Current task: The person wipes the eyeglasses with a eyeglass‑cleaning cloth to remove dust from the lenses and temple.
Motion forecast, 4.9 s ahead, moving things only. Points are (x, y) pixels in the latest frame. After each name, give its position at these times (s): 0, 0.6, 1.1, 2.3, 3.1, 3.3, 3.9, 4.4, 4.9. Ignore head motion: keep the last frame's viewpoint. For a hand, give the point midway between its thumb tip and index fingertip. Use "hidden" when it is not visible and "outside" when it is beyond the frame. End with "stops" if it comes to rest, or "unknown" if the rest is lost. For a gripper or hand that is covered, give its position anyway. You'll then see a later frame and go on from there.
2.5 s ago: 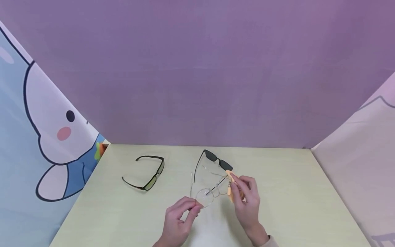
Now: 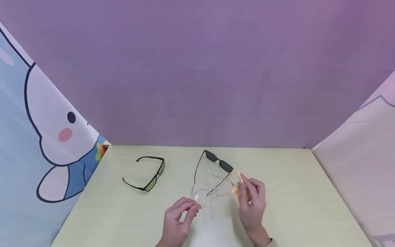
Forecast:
thin metal-framed clear eyeglasses: (214, 191) (213, 191) (211, 192) (214, 194) (212, 194) (210, 202) (213, 200) (213, 196) (211, 187)
orange cleaning cloth: (239, 187) (223, 190) (229, 188) (223, 193) (221, 198) (216, 202) (208, 217) (205, 210) (201, 200)
right hand: (239, 181) (220, 193) (226, 187) (220, 193) (219, 195) (212, 198) (202, 215) (199, 211) (198, 201)

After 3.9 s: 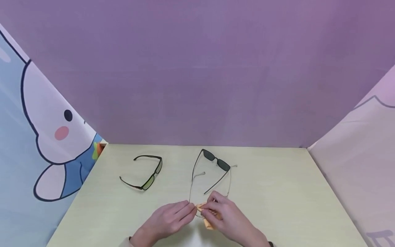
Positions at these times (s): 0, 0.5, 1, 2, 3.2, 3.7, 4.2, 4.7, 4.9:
thin metal-framed clear eyeglasses: (211, 198) (211, 194) (209, 185) (213, 193) (209, 186) (208, 187) (211, 192) (207, 188) (207, 188)
orange cleaning cloth: (206, 215) (203, 209) (199, 199) (207, 209) (198, 194) (200, 198) (199, 206) (199, 201) (198, 199)
left hand: (191, 211) (190, 210) (191, 209) (189, 209) (187, 204) (186, 203) (187, 207) stops
right hand: (199, 213) (197, 209) (195, 200) (202, 213) (197, 194) (198, 200) (194, 207) (196, 200) (197, 200)

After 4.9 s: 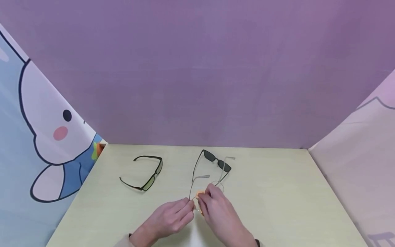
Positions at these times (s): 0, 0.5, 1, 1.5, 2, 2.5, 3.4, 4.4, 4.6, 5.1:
thin metal-framed clear eyeglasses: (209, 189) (208, 192) (209, 191) (206, 190) (207, 193) (208, 191) (208, 193) (208, 194) (208, 194) (207, 197)
orange cleaning cloth: (199, 201) (199, 207) (204, 203) (201, 203) (215, 200) (220, 194) (219, 193) (213, 194) (212, 194) (216, 197)
right hand: (198, 201) (193, 207) (200, 205) (199, 203) (211, 196) (215, 192) (214, 193) (207, 192) (207, 194) (211, 195)

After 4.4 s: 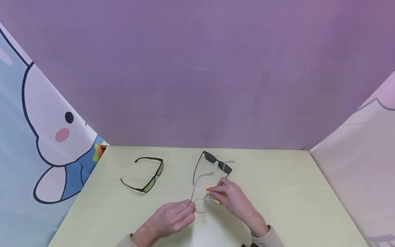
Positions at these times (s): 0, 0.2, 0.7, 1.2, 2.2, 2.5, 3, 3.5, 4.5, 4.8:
thin metal-framed clear eyeglasses: (208, 195) (208, 196) (207, 198) (209, 199) (208, 199) (208, 200) (207, 203) stops
orange cleaning cloth: (213, 195) (212, 196) (217, 198) (220, 204) (215, 202) (216, 203) (222, 204) (218, 206) (219, 205) (222, 208)
right hand: (207, 193) (207, 196) (211, 197) (214, 203) (211, 199) (211, 201) (216, 202) (212, 204) (213, 203) (215, 207)

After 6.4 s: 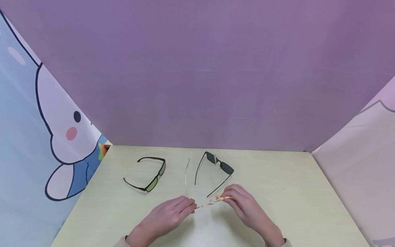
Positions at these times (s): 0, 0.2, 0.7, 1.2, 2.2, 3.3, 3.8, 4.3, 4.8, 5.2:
thin metal-framed clear eyeglasses: (208, 201) (207, 201) (210, 189) (202, 166) (204, 169) (208, 174) (205, 174) (204, 176) (202, 172) (205, 174)
orange cleaning cloth: (223, 199) (222, 199) (232, 185) (214, 193) (205, 192) (206, 194) stops
left hand: (192, 208) (190, 210) (195, 204) (192, 191) (196, 195) (203, 203) (200, 202) (199, 204) (197, 201) (201, 201)
right hand: (221, 200) (220, 200) (228, 188) (214, 192) (207, 195) (205, 199) (207, 198) (208, 195) (208, 198) (205, 201)

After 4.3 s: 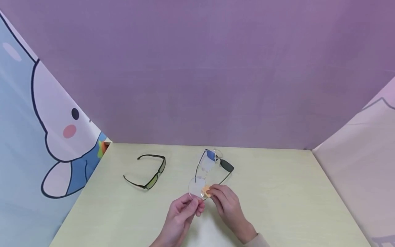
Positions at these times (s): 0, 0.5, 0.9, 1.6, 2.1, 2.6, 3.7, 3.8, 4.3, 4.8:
thin metal-framed clear eyeglasses: (204, 174) (202, 171) (206, 172) (204, 173) (205, 174) (208, 176) (212, 187) (212, 187) (214, 193) (212, 192)
orange cleaning cloth: (207, 191) (207, 194) (206, 194) (207, 191) (224, 184) (237, 170) (228, 175) (229, 175) (230, 172) (232, 176)
left hand: (199, 202) (197, 200) (202, 199) (197, 200) (195, 203) (196, 204) (198, 211) (198, 212) stops
right hand: (208, 193) (208, 196) (205, 199) (209, 193) (224, 183) (238, 166) (230, 172) (230, 172) (233, 172) (234, 175)

